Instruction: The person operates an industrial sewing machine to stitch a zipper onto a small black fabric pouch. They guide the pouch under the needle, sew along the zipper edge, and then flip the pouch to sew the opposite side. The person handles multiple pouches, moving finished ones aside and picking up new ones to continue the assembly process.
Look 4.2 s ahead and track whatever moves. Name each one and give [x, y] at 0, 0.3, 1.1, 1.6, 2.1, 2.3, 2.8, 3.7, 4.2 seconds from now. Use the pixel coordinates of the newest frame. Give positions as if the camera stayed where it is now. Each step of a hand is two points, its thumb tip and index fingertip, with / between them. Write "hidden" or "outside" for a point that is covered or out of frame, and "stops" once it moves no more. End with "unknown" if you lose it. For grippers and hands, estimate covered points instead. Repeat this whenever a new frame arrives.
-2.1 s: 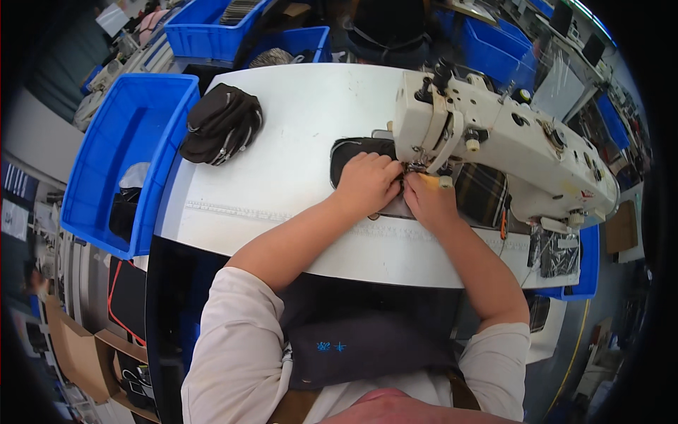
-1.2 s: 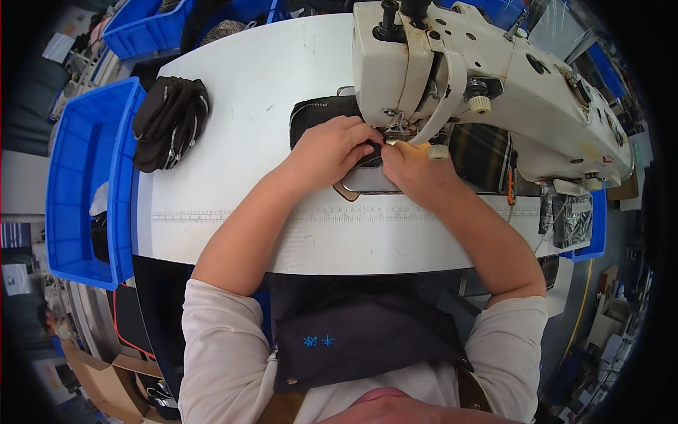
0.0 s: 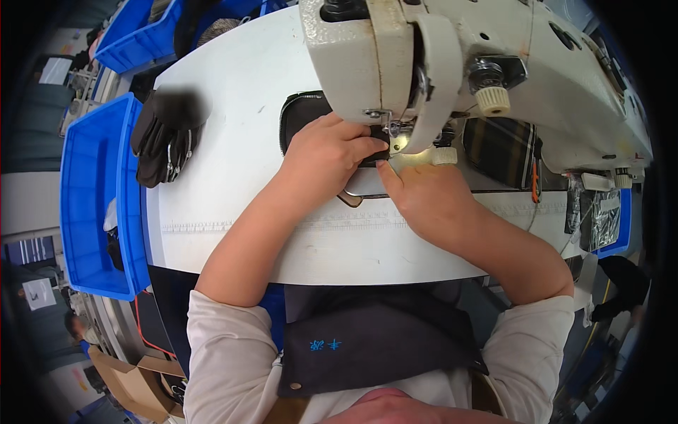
small black zippered fabric pouch: [320, 117] [317, 114] [317, 114] [312, 112] [317, 116] [314, 129] [314, 132] stops
left hand: [354, 159]/[377, 145] [356, 155]/[374, 141] [368, 144]/[371, 134] [368, 138]/[370, 129] [360, 156]/[361, 133] [360, 169]/[362, 147] [360, 163]/[367, 149] [358, 173]/[374, 156] [364, 166]/[374, 142]
right hand: [402, 191]/[390, 166] [403, 183]/[387, 158] [402, 180]/[377, 149] [403, 174]/[379, 148] [403, 175]/[383, 151] [403, 176]/[386, 155] [398, 181]/[378, 159] [397, 185]/[386, 163] [396, 188]/[389, 169]

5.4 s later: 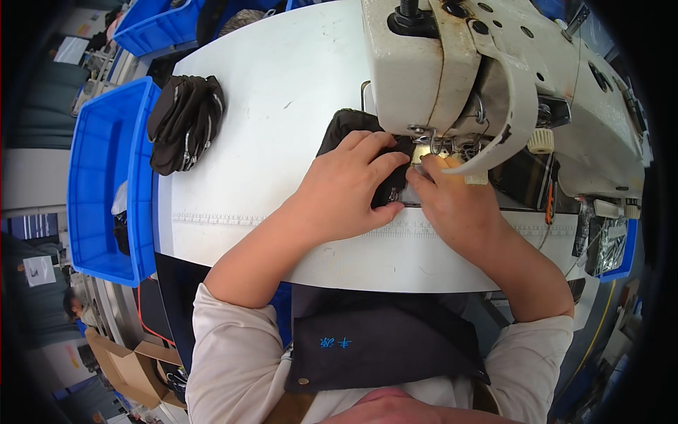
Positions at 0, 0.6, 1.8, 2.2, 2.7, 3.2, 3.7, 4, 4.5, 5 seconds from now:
small black zippered fabric pouch: [360, 140] [365, 144] [365, 161] [364, 151] [370, 148] [369, 143] [371, 153] [371, 159] [367, 152] [370, 139]
left hand: [392, 198]/[398, 162] [400, 202]/[404, 162] [380, 198]/[402, 173] [371, 204]/[407, 175] [380, 200]/[405, 171] [389, 163]/[394, 149] [378, 194]/[380, 182] [381, 177]/[396, 157] [391, 186]/[402, 175] [392, 195]/[405, 180]
right hand: [430, 192]/[416, 171] [439, 194]/[425, 183] [413, 238]/[403, 206] [413, 237]/[405, 205] [417, 228]/[410, 205] [413, 223]/[409, 186] [414, 214]/[409, 184] [413, 213]/[407, 183] [412, 218]/[412, 200] [410, 226]/[411, 199]

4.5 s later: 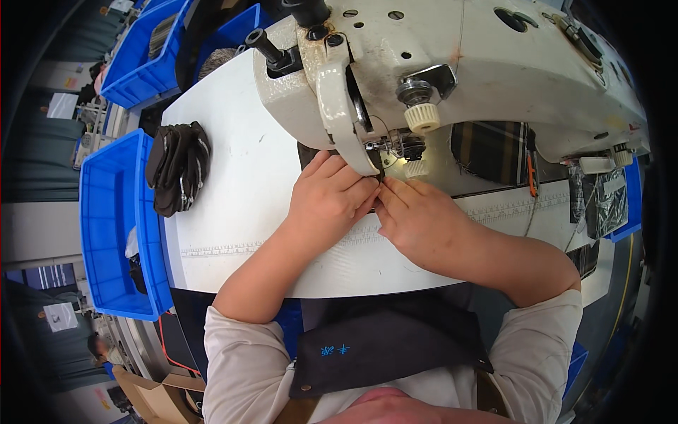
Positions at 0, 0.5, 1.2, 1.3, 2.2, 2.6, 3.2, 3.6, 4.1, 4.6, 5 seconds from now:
small black zippered fabric pouch: [337, 167] [337, 155] [340, 158] [340, 160] [330, 150] [330, 150] [327, 147] [321, 143] [319, 143] stops
left hand: [366, 195]/[372, 182] [368, 203]/[375, 186] [351, 187]/[355, 177] [351, 186]/[354, 177] [363, 194]/[373, 176] [364, 196]/[375, 175] [366, 198]/[374, 178] [367, 185]/[374, 162] [359, 187]/[372, 166] [359, 181]/[373, 165] [365, 184]/[376, 161]
right hand: [391, 221]/[388, 204] [390, 228]/[386, 203] [387, 222]/[377, 193] [387, 222]/[378, 193] [385, 225]/[380, 201] [387, 227]/[381, 202] [387, 232]/[380, 203] [386, 222]/[379, 193] [385, 226]/[371, 194] [385, 226]/[371, 193] [381, 223]/[377, 192]

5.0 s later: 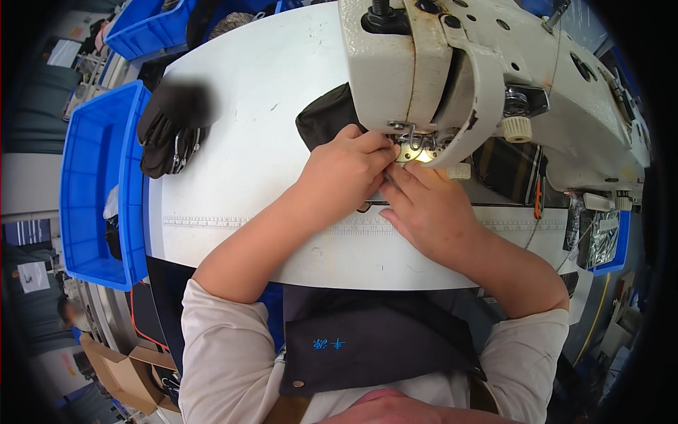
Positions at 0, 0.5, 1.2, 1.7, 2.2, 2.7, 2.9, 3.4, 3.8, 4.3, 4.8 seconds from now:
small black zippered fabric pouch: [333, 121] [332, 118] [328, 124] [327, 130] [328, 130] [331, 143] [331, 146] [347, 158] [344, 149] [346, 156] [342, 154]
left hand: [377, 174]/[393, 152] [373, 176]/[390, 155] [377, 177]/[391, 159] [377, 176]/[391, 154] [372, 182]/[384, 168] [384, 178]/[391, 164] [387, 175]/[392, 157] [356, 169]/[384, 156] [371, 198]/[379, 174] [373, 173]/[363, 162] [368, 198]/[370, 180]
right hand: [388, 216]/[390, 184] [392, 215]/[385, 181] [391, 214]/[391, 187] [393, 212]/[388, 187] [395, 213]/[390, 190] [399, 215]/[397, 191] [397, 212]/[402, 189] [394, 224]/[395, 204] stops

